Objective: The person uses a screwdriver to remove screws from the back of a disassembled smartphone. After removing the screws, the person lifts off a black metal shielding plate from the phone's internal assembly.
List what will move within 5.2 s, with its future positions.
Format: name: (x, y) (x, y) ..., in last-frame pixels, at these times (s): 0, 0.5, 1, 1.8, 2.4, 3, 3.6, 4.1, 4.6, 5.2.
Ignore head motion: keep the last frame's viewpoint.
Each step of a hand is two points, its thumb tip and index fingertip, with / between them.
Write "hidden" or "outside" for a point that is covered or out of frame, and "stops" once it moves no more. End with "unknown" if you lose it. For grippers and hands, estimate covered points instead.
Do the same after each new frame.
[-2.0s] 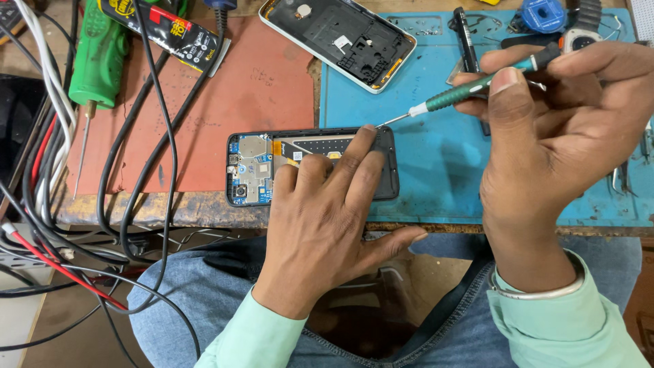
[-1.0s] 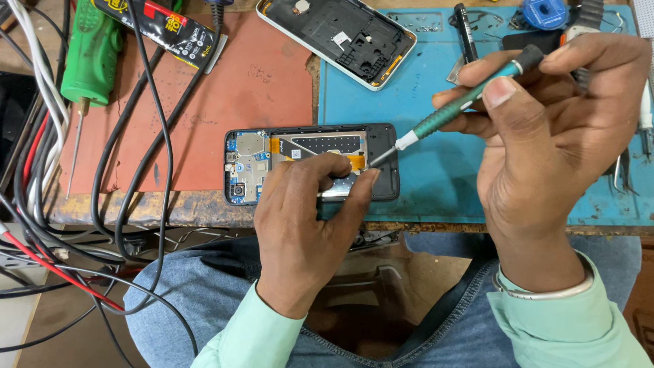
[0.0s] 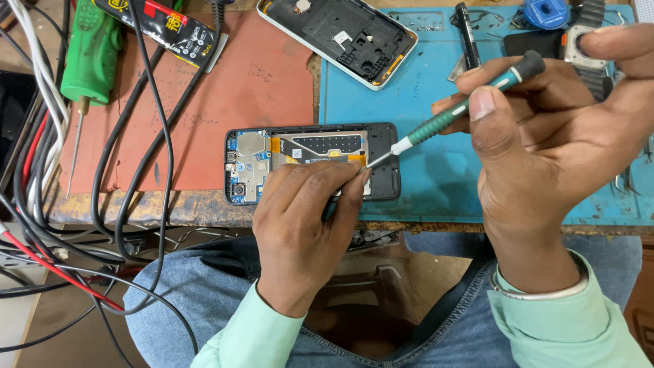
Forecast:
green precision screwdriver: (457, 111) (439, 97) (447, 122) (408, 153) (412, 158) (419, 156) (377, 181) (378, 176) (379, 181) (384, 169)
left hand: (362, 174)/(353, 168) (364, 175)/(353, 167) (386, 217)/(359, 186) (385, 224)/(362, 193) (393, 236)/(381, 211) (391, 237)/(382, 211) (381, 233)/(371, 206) (384, 230)/(376, 200) (386, 230)/(378, 199) (385, 230)/(377, 206)
right hand: (489, 110)/(551, 71) (420, 134)/(513, 50) (423, 156)/(515, 80) (397, 180)/(434, 102) (408, 171)/(442, 101) (411, 166)/(449, 102) (387, 204)/(398, 152) (373, 183)/(401, 117) (376, 195)/(372, 138) (371, 186)/(403, 119)

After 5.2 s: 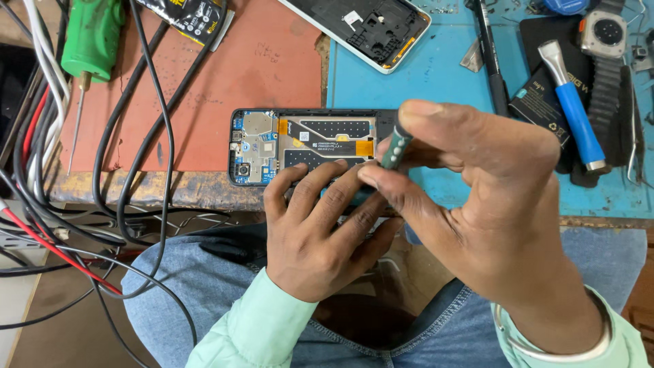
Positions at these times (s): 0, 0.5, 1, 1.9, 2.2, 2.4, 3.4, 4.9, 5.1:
green precision screwdriver: (393, 153) (380, 172) (384, 165) (401, 150) (456, 105) (449, 103) (403, 158) (408, 149) (405, 146)
right hand: (378, 172)/(416, 100) (382, 197)/(402, 148) (399, 195)/(406, 136) (407, 178)/(436, 99) (410, 148)/(503, 51) (423, 156)/(507, 55) (404, 175)/(425, 113) (395, 169)/(441, 94) (385, 166)/(423, 98)

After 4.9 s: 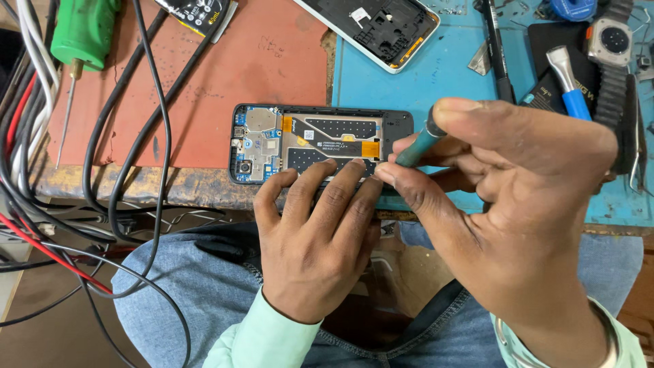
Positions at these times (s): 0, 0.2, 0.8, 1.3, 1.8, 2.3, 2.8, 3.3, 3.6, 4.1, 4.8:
green precision screwdriver: (415, 151) (412, 148) (491, 76) (473, 56) (464, 55) (434, 42) (431, 46) (425, 46) (426, 47) (417, 49) (405, 53)
left hand: (373, 222)/(372, 177) (371, 218)/(371, 176) (372, 219)/(384, 182) stops
right hand: (400, 171)/(453, 97) (389, 168)/(434, 100) (457, 113)/(567, 34) (435, 88)/(557, 16) (427, 94)/(520, 42) (404, 73)/outside (402, 82)/(489, 8) (416, 82)/outside (412, 85)/(501, 3) (413, 83)/(519, 0) (400, 79)/(482, 20)

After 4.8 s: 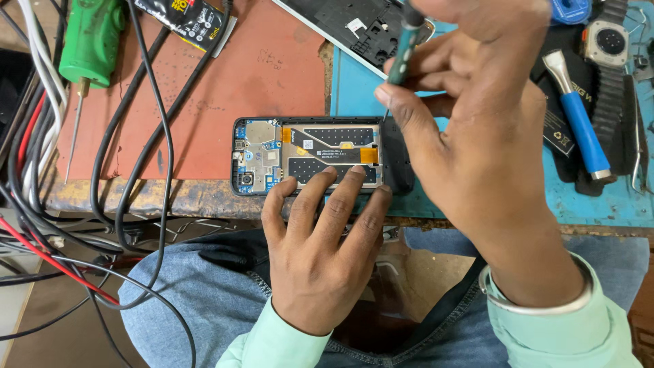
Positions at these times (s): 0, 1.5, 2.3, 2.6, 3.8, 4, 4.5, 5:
green precision screwdriver: (401, 61) (396, 66) (450, 49) (467, 62) (431, 27) (428, 29) (424, 33) (423, 32)
right hand: (396, 87)/(474, 28) (400, 93)/(470, 14) (433, 72)/(524, 17) (473, 61)/(561, 19) (435, 46)/(420, 36) (431, 46)/(413, 41) (431, 52)/(410, 41) (429, 50)/(419, 39)

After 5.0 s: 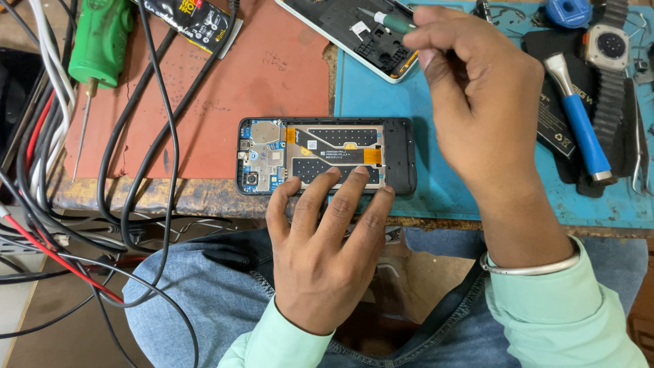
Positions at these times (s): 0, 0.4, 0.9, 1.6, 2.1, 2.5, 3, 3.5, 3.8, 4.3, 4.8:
green precision screwdriver: (426, 35) (452, 70) (438, 124) (434, 128) (438, 131) (443, 135) (426, 118) (449, 118) (505, 115) (516, 149) (510, 150)
left hand: (374, 222)/(384, 190) (392, 226)/(369, 186) (360, 198)/(349, 178) (365, 202)/(353, 194) (364, 200)/(353, 193) (361, 201)/(354, 191) (359, 200)/(352, 191) (382, 213)/(360, 182) (417, 237)/(396, 188) (422, 236)/(405, 187) (422, 236)/(404, 187)
right hand: (432, 52)/(422, 42) (507, 64)/(514, 31) (480, 77)/(481, 61) (471, 87)/(479, 67) (472, 106)/(532, 71) (476, 103)/(542, 72) (421, 143)/(472, 72) (449, 135)/(521, 61) (489, 133)/(522, 90) (493, 163)/(497, 136) (481, 168)/(500, 141)

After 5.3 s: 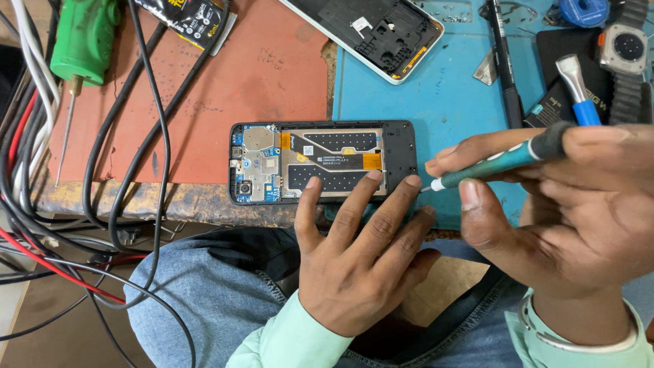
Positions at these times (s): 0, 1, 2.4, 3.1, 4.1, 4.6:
green precision screwdriver: (496, 165) (451, 171) (457, 164) (465, 150) (484, 144) (505, 83)
left hand: (436, 252)/(425, 213) (428, 243)/(420, 192) (410, 231)/(437, 196) (410, 231)/(436, 196) (408, 231)/(433, 195) (402, 236)/(434, 199)
right hand: (470, 174)/(487, 147) (438, 186)/(497, 113) (447, 188)/(507, 98) (448, 179)/(518, 104) (468, 152)/(517, 90) (487, 116)/(584, 65)

